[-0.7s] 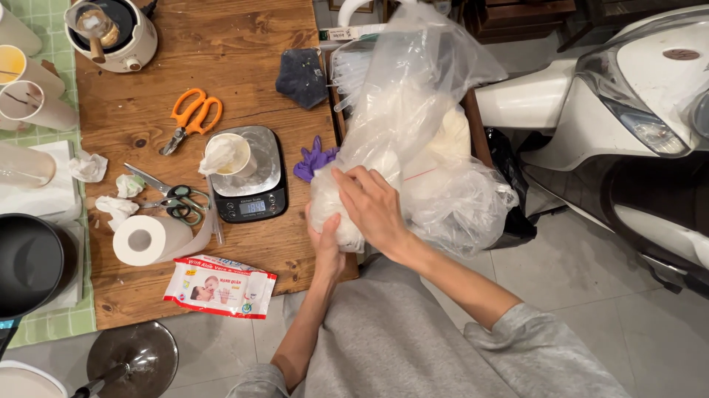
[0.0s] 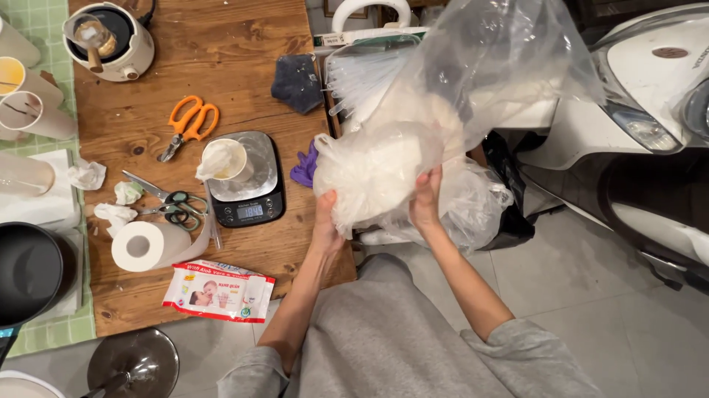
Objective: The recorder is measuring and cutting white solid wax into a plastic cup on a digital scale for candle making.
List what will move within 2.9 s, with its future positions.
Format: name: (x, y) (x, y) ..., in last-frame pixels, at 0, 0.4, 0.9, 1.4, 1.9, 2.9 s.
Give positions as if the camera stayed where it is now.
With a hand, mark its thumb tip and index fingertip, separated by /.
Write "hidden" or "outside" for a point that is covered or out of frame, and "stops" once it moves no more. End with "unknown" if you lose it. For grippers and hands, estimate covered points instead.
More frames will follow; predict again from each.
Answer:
clear plastic bag of white wax: (379, 171) (367, 162) (390, 187) (436, 164) (447, 139) (482, 178)
left hand: (329, 194)/(346, 180) (356, 193)/(344, 173) (389, 184)/(362, 151) (442, 150)/(418, 135) (441, 80)/(444, 88) (447, 120)/(457, 123)
right hand: (418, 180)/(429, 138) (400, 176)/(381, 160) (425, 174)/(384, 166) (474, 168)/(416, 167) (520, 187)/(492, 183) (463, 137)/(447, 126)

